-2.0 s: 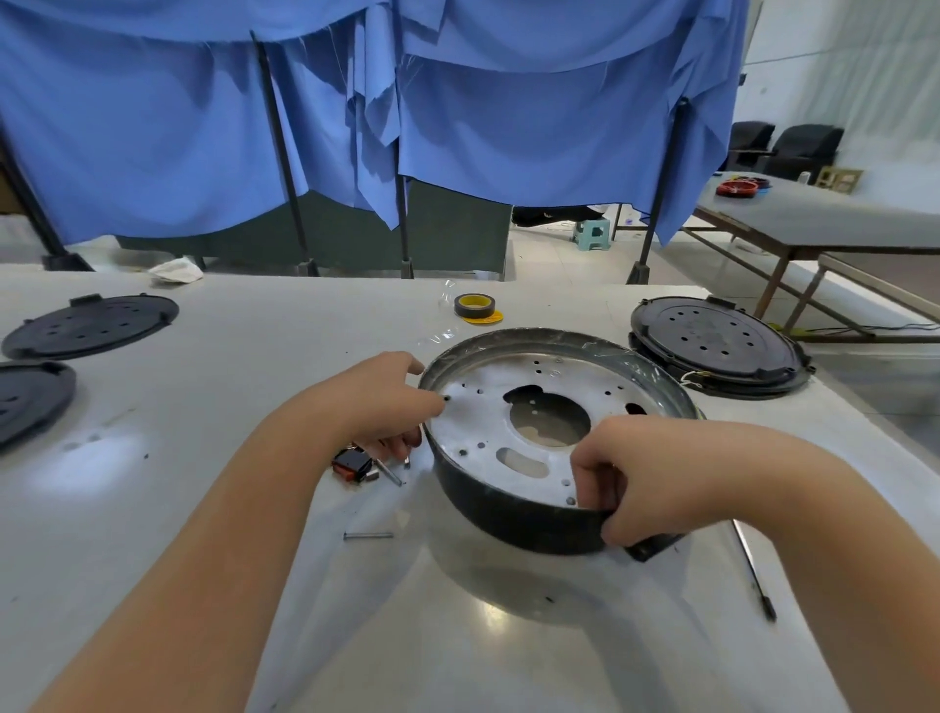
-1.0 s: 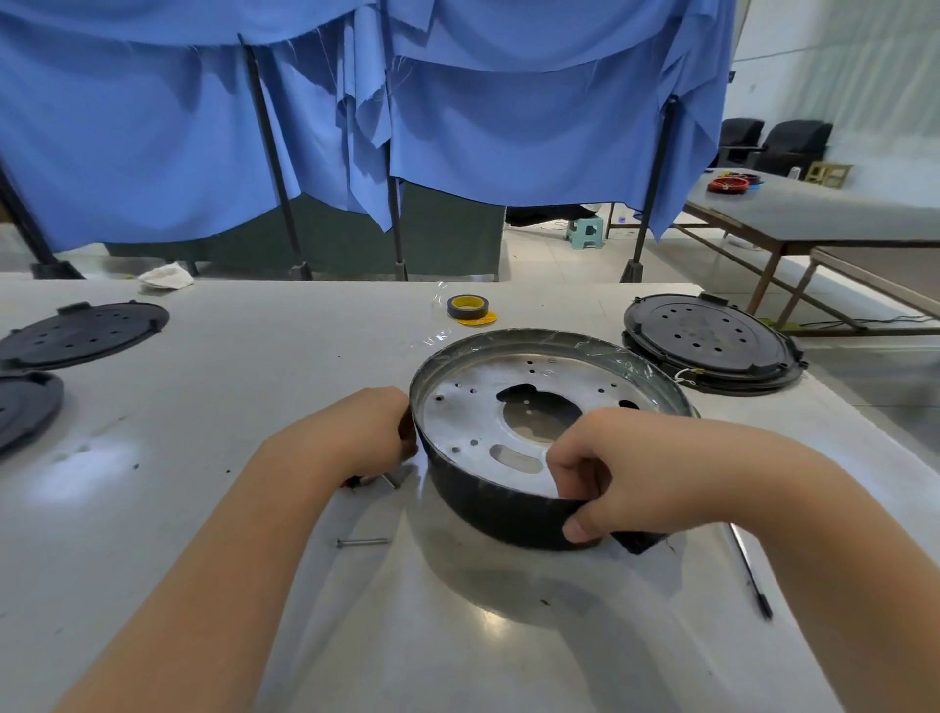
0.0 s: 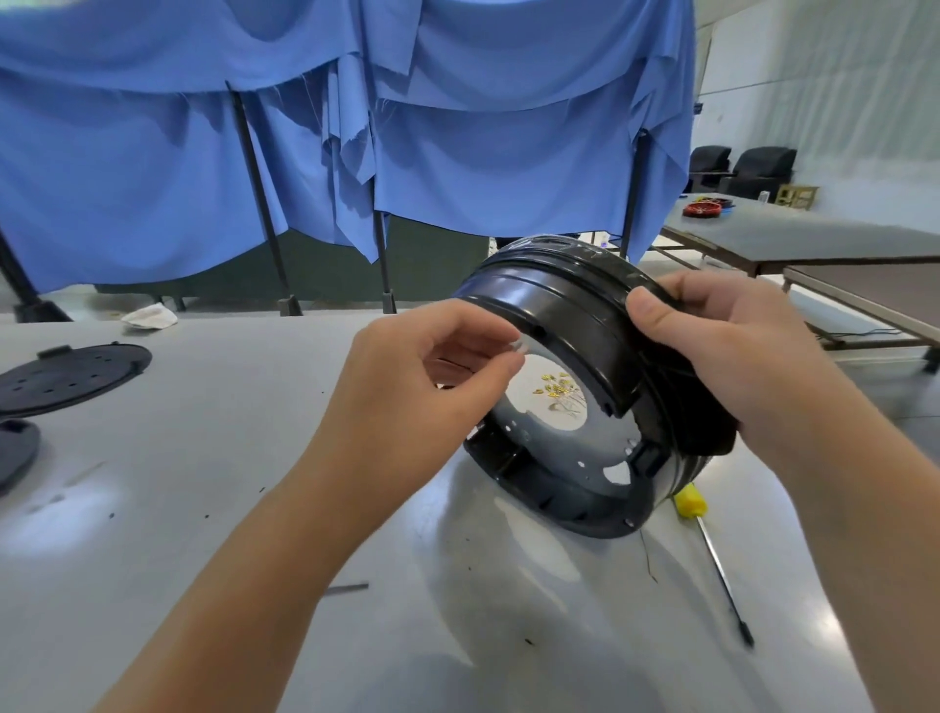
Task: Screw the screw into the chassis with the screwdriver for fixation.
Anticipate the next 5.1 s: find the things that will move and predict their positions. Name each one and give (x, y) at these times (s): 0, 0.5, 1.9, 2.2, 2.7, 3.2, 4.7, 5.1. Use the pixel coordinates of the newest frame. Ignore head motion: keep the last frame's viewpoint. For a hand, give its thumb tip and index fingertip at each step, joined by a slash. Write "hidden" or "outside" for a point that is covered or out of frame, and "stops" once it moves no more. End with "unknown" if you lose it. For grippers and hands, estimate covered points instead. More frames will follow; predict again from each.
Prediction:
round black chassis with metal plate: (587, 385) (580, 391) (558, 388) (547, 409) (542, 465) (524, 493) stops
left hand: (517, 357)/(526, 341) (516, 349)/(527, 342) (557, 433)/(503, 331) (575, 455)/(521, 350) (566, 537)/(567, 434) (523, 595)/(578, 550) (507, 603)/(520, 586) (509, 605)/(523, 581)
right hand: (620, 289)/(614, 309) (606, 297)/(599, 320) (614, 381)/(611, 396) (607, 500)/(547, 554) (636, 555)/(550, 582) (598, 645)/(514, 660) (611, 677)/(522, 633) (614, 680)/(575, 651)

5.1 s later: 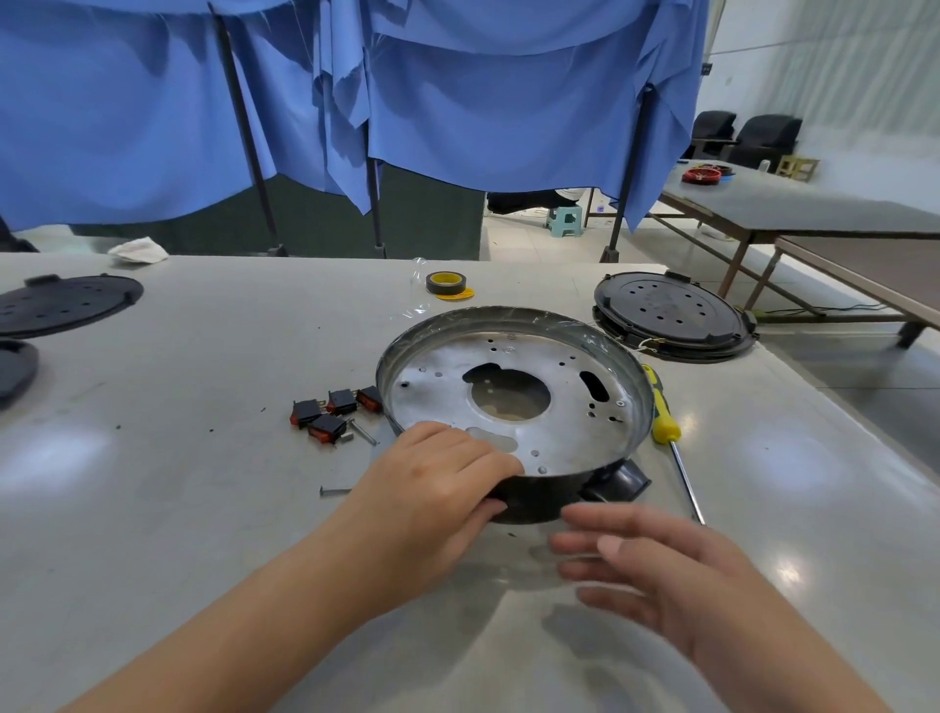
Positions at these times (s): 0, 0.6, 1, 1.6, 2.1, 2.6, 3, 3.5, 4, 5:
green and yellow screwdriver: (670, 438) (670, 438) (670, 438) (670, 438) (670, 438) (670, 438) (670, 438) (670, 438) (667, 441) (576, 301)
long silver screw: (338, 491) (338, 491) (345, 488) (388, 422) (520, 447) (513, 451) (512, 464) hidden hidden hidden
left hand: (498, 501)/(511, 481) (334, 459)/(361, 441) (330, 484)/(335, 487) (382, 428)/(387, 417) (527, 429)/(529, 439) (529, 442)/(532, 449) (533, 467)/(528, 466) (535, 467)/(519, 469) (521, 466)/(536, 469) (527, 464)/(523, 471)
right hand: (588, 557)/(556, 532) (513, 483)/(506, 470) (511, 487)/(512, 479) (543, 466)/(537, 461) (537, 486)/(537, 482) (535, 485)/(535, 481) (537, 488)/(536, 485) (573, 440)/(560, 435) (638, 409)/(670, 385) (556, 241)/(568, 232)

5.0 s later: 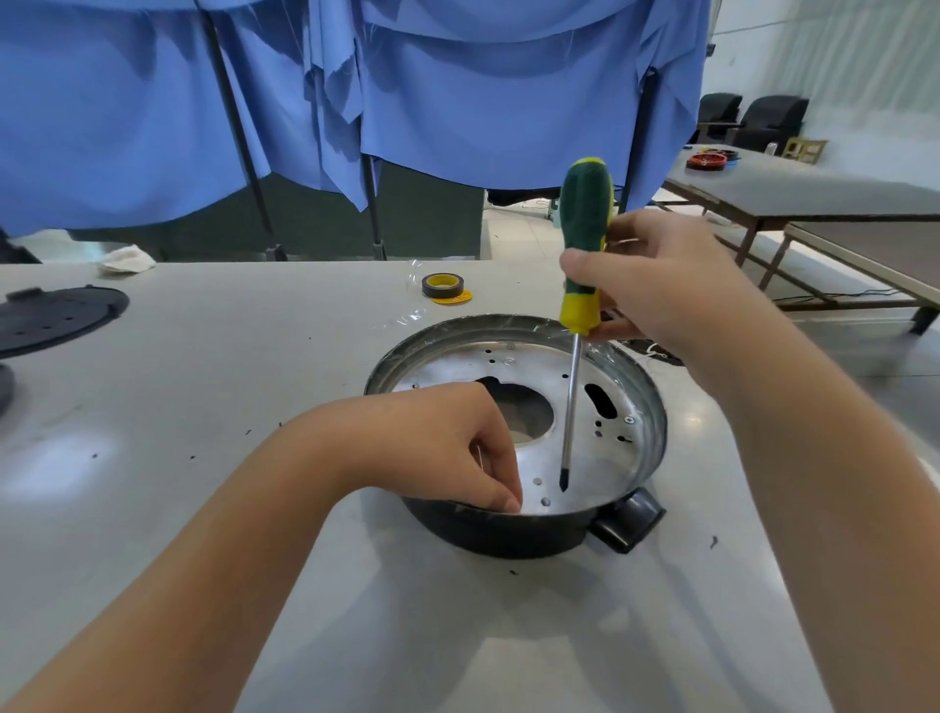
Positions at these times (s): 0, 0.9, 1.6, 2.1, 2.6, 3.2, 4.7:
green and yellow screwdriver: (580, 316) (565, 335) (539, 337) (534, 343) (534, 342) (544, 344) (537, 349)
left hand: (529, 499)/(525, 506) (534, 508)/(531, 509) (518, 509)/(507, 500) (523, 491)/(504, 498) (522, 489)/(512, 498) (502, 410)/(540, 380) (542, 434)/(559, 422)
right hand: (556, 250)/(569, 239) (544, 276)/(550, 256) (533, 293)/(520, 266) (524, 307)/(507, 269) (538, 320)/(503, 275) (490, 359)/(509, 280) (536, 334)/(501, 265)

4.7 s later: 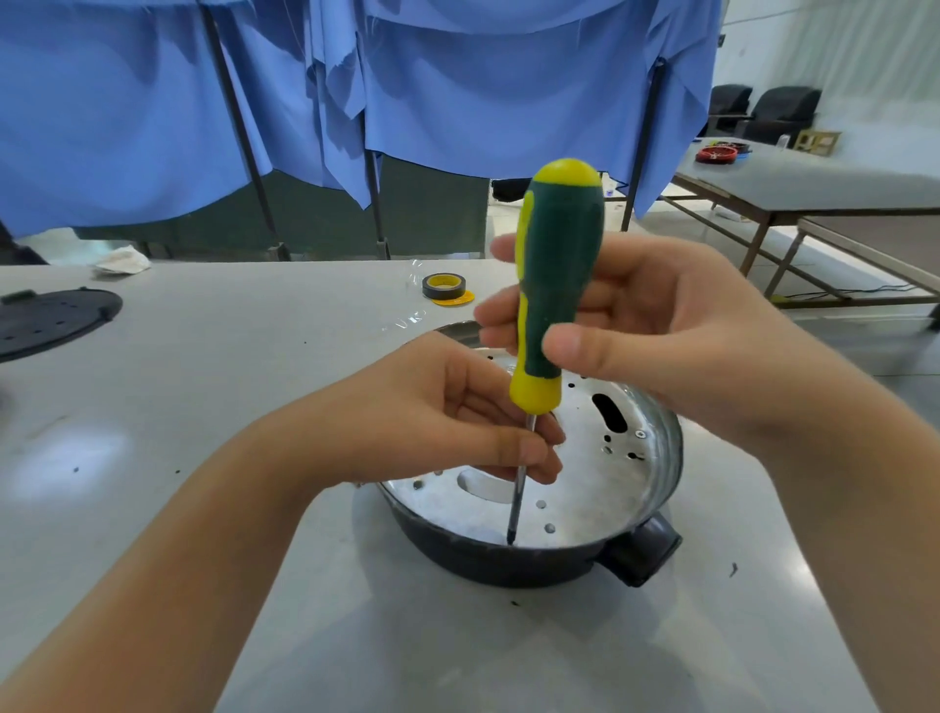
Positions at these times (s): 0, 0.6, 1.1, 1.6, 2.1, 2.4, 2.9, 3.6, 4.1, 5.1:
left hand: (545, 461)/(565, 446) (552, 406)/(570, 374) (571, 433)/(560, 356) (543, 392)/(578, 329) (549, 402)/(566, 354) (547, 394)/(573, 329) (530, 399)/(549, 351) (568, 419)/(544, 355) (575, 407)/(576, 332) (572, 437)/(580, 376)
right hand: (538, 353)/(498, 272) (534, 280)/(503, 237) (506, 325)/(587, 218) (556, 290)/(521, 181) (556, 252)/(550, 162) (525, 297)/(504, 162) (558, 250)/(517, 146) (530, 245)/(554, 179) (548, 269)/(531, 177) (540, 264)/(529, 165)

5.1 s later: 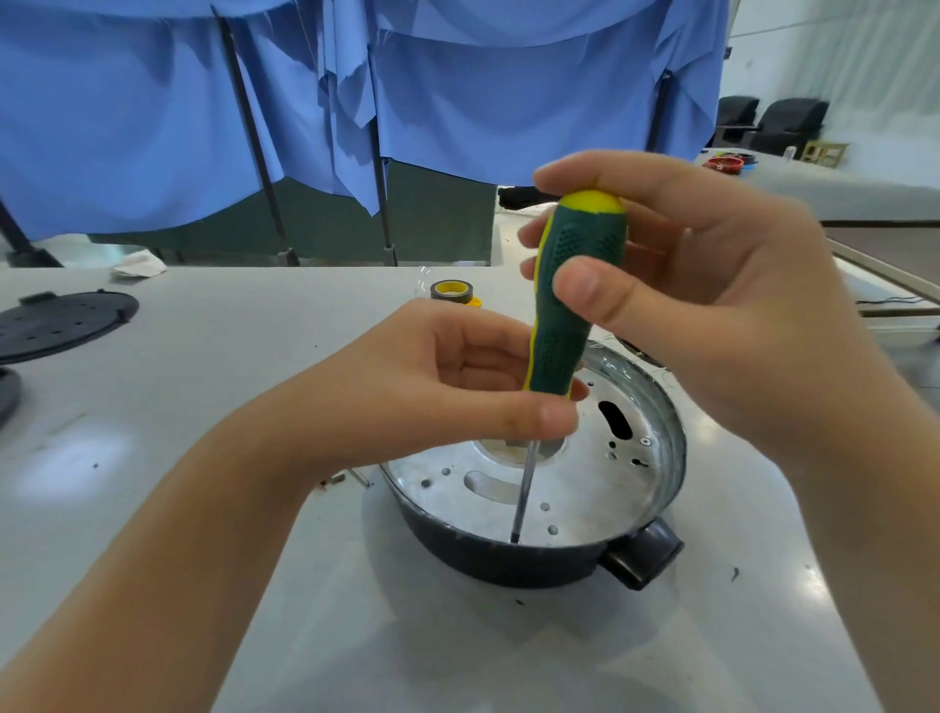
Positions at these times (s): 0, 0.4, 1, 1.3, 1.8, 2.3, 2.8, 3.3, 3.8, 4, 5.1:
green and yellow screwdriver: (551, 379) (546, 378) (535, 382) (554, 381) (548, 380) (552, 382) (558, 378) (545, 375) (531, 374) (558, 373) (526, 378)
left hand: (578, 438)/(586, 381) (521, 510)/(529, 446) (483, 566)/(475, 544) (488, 557)/(476, 539) (493, 558)/(477, 541) (498, 556)/(482, 537) (499, 554)/(484, 537) (499, 555)/(481, 540) (502, 555)/(483, 540) (503, 562)/(482, 543) (508, 563)/(486, 540)
right hand: (550, 274)/(541, 182) (581, 257)/(539, 174) (546, 242)/(537, 198) (527, 249)/(598, 210) (580, 268)/(534, 181) (569, 243)/(554, 199) (536, 263)/(571, 191) (503, 274)/(578, 185) (500, 304)/(516, 171) (510, 291)/(561, 182) (489, 364)/(488, 290)

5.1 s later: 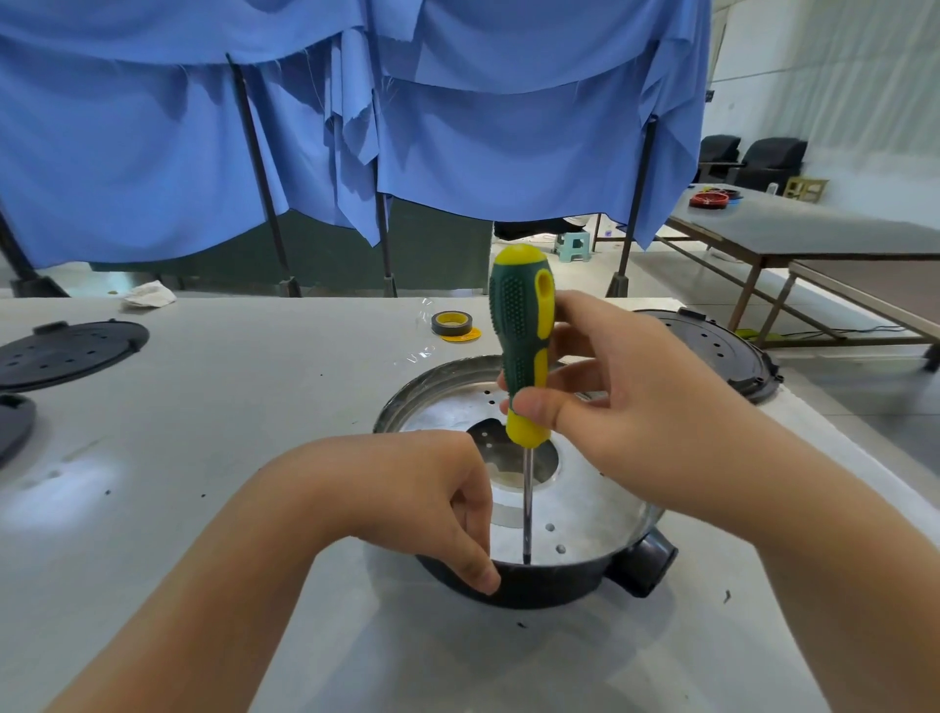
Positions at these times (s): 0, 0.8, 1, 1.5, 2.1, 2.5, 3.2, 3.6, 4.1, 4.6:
round black chassis with metal plate: (519, 476) (521, 470) (520, 468) (517, 446) (513, 446) (512, 447) (514, 447) (520, 420) (578, 358) (585, 362)
green and yellow screwdriver: (527, 412) (692, 381) (702, 442) (684, 487) (668, 446) stops
small metal nut: hidden hidden hidden (345, 503) (345, 503) (345, 503) hidden hidden hidden (487, 312)
left hand: (510, 583)/(488, 563) (525, 571)/(500, 560) (550, 568)/(518, 552) (601, 507)/(578, 518) (476, 395)/(468, 414) (351, 416)/(362, 419) (339, 505)/(334, 500) (364, 461)/(364, 472) (458, 369)/(465, 360) (473, 327)/(491, 312)
right hand: (492, 397)/(492, 332) (653, 325)/(670, 291) (662, 405)/(685, 360) (653, 462)/(673, 431) (545, 440)/(535, 403) (463, 517)/(466, 473) (478, 541)/(483, 506) (496, 439)/(511, 441) (649, 268)/(637, 299) (659, 266)/(647, 296)

